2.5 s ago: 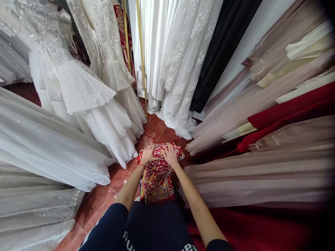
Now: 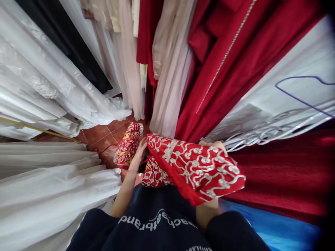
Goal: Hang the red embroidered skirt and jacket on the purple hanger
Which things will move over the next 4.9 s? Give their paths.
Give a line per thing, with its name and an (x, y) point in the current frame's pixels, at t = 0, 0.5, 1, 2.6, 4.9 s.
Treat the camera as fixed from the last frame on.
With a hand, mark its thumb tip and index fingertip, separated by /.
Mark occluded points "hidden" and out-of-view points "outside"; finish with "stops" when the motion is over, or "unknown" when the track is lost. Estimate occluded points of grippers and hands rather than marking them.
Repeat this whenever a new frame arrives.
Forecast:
red embroidered skirt: hidden (243, 185) (287, 194) (247, 142) outside

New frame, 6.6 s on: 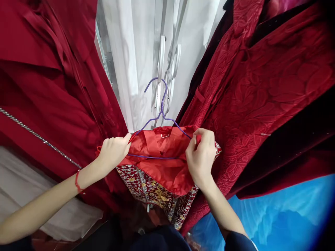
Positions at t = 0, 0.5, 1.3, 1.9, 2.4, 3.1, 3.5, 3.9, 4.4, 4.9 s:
left hand: (129, 141)/(126, 141) (125, 139)/(121, 135) (115, 125)/(114, 121) (134, 147)/(137, 129) (130, 146)/(134, 133) (131, 129)/(136, 128) (133, 143)/(142, 142) (137, 129)/(135, 128) (129, 118)/(126, 119) (131, 160)/(126, 162)
right hand: (196, 138)/(191, 134) (193, 150)/(185, 138) (167, 139)/(164, 138) (162, 135)/(167, 133) (161, 135)/(166, 136) (161, 134)/(167, 135) (162, 134)/(167, 135) (162, 134)/(167, 135) (162, 134)/(167, 136) (161, 133)/(163, 134)

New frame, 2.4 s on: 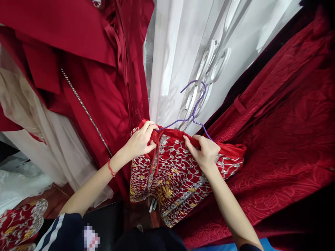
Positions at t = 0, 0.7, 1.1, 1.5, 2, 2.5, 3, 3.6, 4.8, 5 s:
red embroidered skirt: (175, 169) (178, 171) (179, 170) (178, 171) (177, 170) (176, 166) (178, 166) (180, 164) (176, 165) (177, 165)
left hand: (153, 140)/(159, 129) (159, 124)/(164, 124) (156, 138)/(166, 139) (166, 126)/(164, 124) (158, 114)/(155, 115) (150, 154)/(145, 154) (156, 157)/(150, 156) (153, 158)/(151, 161) (144, 172)/(143, 173) (145, 169)/(144, 172)
right hand: (186, 138)/(191, 140) (186, 137)/(192, 139) (187, 137)/(192, 139) (187, 137)/(192, 139) (187, 137)/(192, 140) (186, 135)/(188, 137) (182, 139)/(184, 137) (149, 173)/(149, 176) (147, 168)/(147, 169) (146, 168)/(146, 170)

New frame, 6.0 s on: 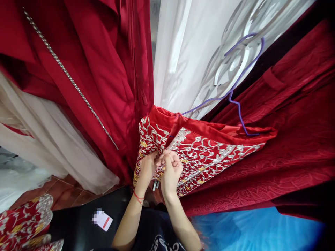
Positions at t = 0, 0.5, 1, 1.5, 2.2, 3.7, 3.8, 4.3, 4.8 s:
red embroidered skirt: (193, 150) (191, 149) (191, 148) (190, 148) (190, 148) (187, 158) (188, 157) (192, 158) (195, 162)
left hand: (160, 156)/(161, 157) (162, 154)/(160, 155) (160, 157)/(159, 161) (158, 158)/(160, 159) (158, 159)/(160, 160) (152, 112)/(147, 123) (150, 107)/(144, 120) (155, 104)/(156, 112) (182, 104)/(167, 117)
right hand: (165, 152)/(164, 153) (170, 143)/(169, 144) (174, 150)/(170, 153) (163, 139)/(165, 144) (167, 140)/(164, 148) (217, 122)/(208, 119) (211, 120)/(203, 115) (273, 135)/(269, 148) (284, 138)/(281, 153)

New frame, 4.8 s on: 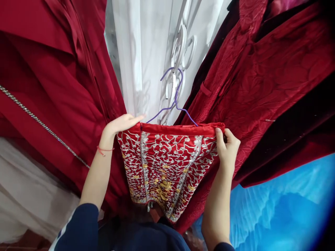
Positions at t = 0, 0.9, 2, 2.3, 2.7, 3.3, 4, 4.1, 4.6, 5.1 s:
red embroidered skirt: (166, 164) (166, 162) (164, 158) (166, 156) (167, 153) (170, 157) (166, 161) (166, 161) (167, 161) (168, 158)
left hand: (146, 117)/(136, 129) (147, 184)/(152, 185) (137, 143)/(139, 140) (137, 140)/(139, 138) (133, 141)/(139, 139) (141, 141)/(138, 141) (141, 142)/(137, 148) (140, 142)/(137, 149) (141, 145)/(138, 151) (140, 148)/(143, 162)
right hand: (217, 129)/(220, 140) (153, 148)/(151, 149) (137, 147)/(135, 146) (136, 147)/(135, 147) (139, 143)/(137, 141) (145, 153)/(146, 152) (146, 138)/(137, 131) (146, 134)/(134, 128) (155, 150)/(144, 155) (141, 149)/(148, 157)

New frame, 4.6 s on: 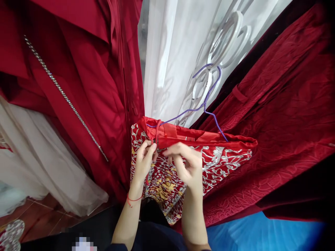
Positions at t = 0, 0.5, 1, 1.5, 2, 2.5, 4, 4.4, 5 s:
left hand: (156, 143)/(153, 149) (155, 146)/(156, 160) (147, 144)/(147, 158) (151, 143)/(152, 147) (148, 130)/(148, 137) (142, 144)/(146, 144) (142, 127)/(140, 127) (140, 130)/(140, 130) (138, 130)/(137, 130)
right hand: (173, 151)/(161, 154) (156, 147)/(162, 156) (161, 169)/(161, 170) (156, 146)/(154, 146) (181, 137)/(179, 137) (164, 147)/(161, 147) (184, 130)/(184, 129) (181, 135)/(180, 135) (185, 135)/(184, 134)

